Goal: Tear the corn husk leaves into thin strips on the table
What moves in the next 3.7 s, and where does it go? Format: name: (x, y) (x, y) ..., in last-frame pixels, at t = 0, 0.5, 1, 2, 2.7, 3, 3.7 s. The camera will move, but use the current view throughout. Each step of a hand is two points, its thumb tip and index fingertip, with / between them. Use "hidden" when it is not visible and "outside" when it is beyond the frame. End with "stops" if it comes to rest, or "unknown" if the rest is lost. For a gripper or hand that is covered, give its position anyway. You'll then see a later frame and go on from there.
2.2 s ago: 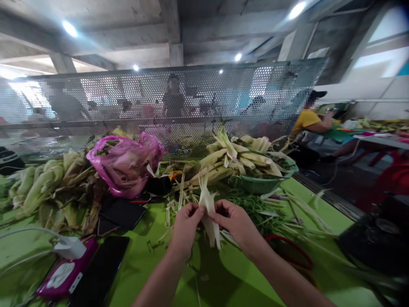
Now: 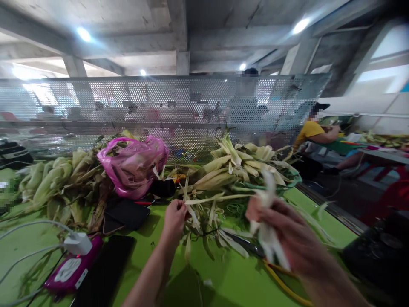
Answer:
pale corn husk leaf: (267, 220) (235, 214) (212, 209) (213, 203) (189, 197) (188, 199) (192, 203)

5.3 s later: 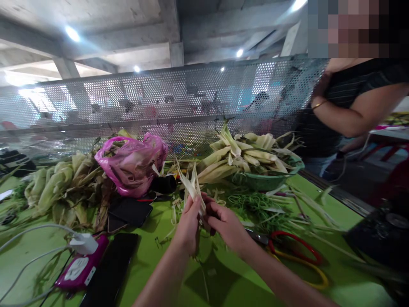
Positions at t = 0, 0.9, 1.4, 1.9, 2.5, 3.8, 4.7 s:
pale corn husk leaf: (196, 196) (194, 202) (196, 205) (191, 202) (191, 198) (190, 199) (210, 203)
right hand: (206, 220)/(204, 219) (200, 209)/(202, 220) (201, 213)/(200, 221) (198, 214)/(199, 216) (201, 208)/(200, 218) (197, 217)/(197, 219) (211, 202)/(208, 200)

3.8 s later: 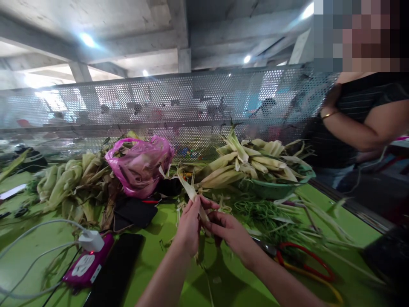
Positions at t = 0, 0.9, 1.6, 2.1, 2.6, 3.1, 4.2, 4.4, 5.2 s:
pale corn husk leaf: (197, 203) (217, 209) (222, 210) (176, 191) (176, 192) (180, 194) (190, 200) (196, 205) (205, 216)
left hand: (200, 196)/(206, 203) (224, 213)/(221, 223) (225, 212)/(225, 221) (180, 185)/(181, 193) (180, 186)/(182, 194) (184, 188)/(185, 196) (194, 193)/(195, 202) (200, 197)/(201, 206) (211, 202)/(210, 212)
right hand: (203, 222)/(203, 224) (219, 208)/(215, 206) (221, 206)/(221, 207) (218, 235)/(209, 219) (217, 224)/(210, 219) (232, 221)/(223, 216) (251, 213)/(248, 214) (247, 204)/(249, 203) (233, 205)/(234, 204)

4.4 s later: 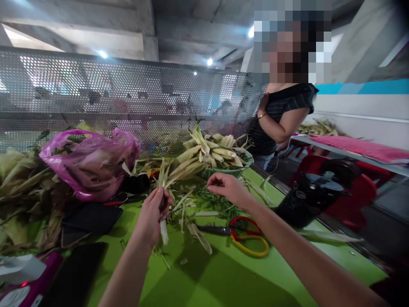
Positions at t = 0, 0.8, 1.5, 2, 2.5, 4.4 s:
pale corn husk leaf: (163, 196) (171, 205) (148, 195) stops
left hand: (167, 187)/(168, 196) (176, 190)/(176, 200) (149, 181)/(149, 191) (157, 184)/(158, 193) (151, 182)/(151, 190) (152, 182)/(155, 191)
right hand: (207, 188)/(209, 187) (197, 190)/(197, 190) (218, 187)/(211, 178) (196, 205)/(190, 198) (257, 238)/(230, 218) (230, 220)/(219, 212)

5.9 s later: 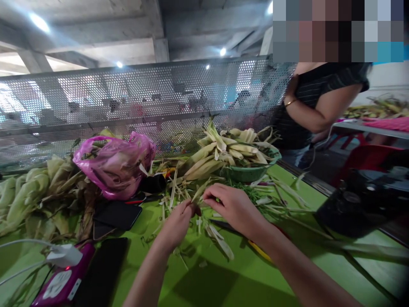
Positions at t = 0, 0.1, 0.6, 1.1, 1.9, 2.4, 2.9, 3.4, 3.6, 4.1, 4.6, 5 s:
pale corn husk leaf: (193, 203) (193, 203) (194, 201) (196, 205) (189, 204) (196, 205) (207, 213) (188, 201) (190, 201) (189, 206) (201, 204) (202, 204)
left hand: (195, 205)/(200, 214) (195, 205)/(198, 213) (197, 200)/(201, 210) (199, 206)/(201, 217) (192, 197)/(194, 206) (196, 205)/(198, 213) (208, 216)/(214, 224) (191, 193)/(190, 202) (192, 194)/(191, 202) (191, 197)/(191, 205) (205, 212)/(209, 217) (209, 209)/(209, 218)
right hand: (208, 199)/(206, 202) (207, 200)/(206, 203) (204, 198)/(203, 201) (207, 203)/(206, 207) (199, 205)/(203, 207) (200, 210)/(202, 214) (212, 207)/(212, 209) (194, 202)/(197, 204) (195, 207)/(196, 209) (195, 211)/(196, 215) (209, 194)/(211, 195) (210, 189)/(209, 189)

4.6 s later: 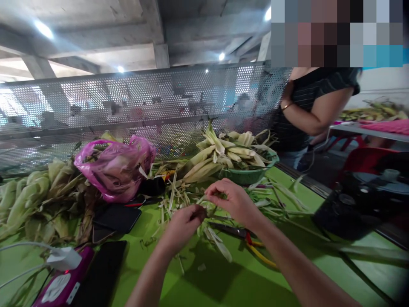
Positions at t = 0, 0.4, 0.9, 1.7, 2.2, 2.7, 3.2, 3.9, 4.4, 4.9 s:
pale corn husk leaf: (199, 206) (200, 206) (194, 200) (196, 203) (192, 207) (192, 208) (187, 202) (200, 205) (201, 208) (202, 217)
left hand: (204, 214)/(207, 220) (207, 211)/(207, 220) (194, 202)/(197, 207) (197, 202)/(199, 207) (196, 201)/(194, 207) (193, 198)/(194, 208) (188, 197)/(186, 206) (202, 208)/(204, 211) (205, 213)/(201, 208) (204, 216)/(213, 215)
right hand: (207, 196)/(209, 198) (209, 191)/(207, 191) (209, 191)/(206, 194) (202, 200)/(203, 199) (223, 176)/(213, 175) (197, 200)/(198, 203) (195, 206)/(197, 212) (204, 193)/(206, 198) (206, 195)/(208, 198) (205, 197)/(208, 202)

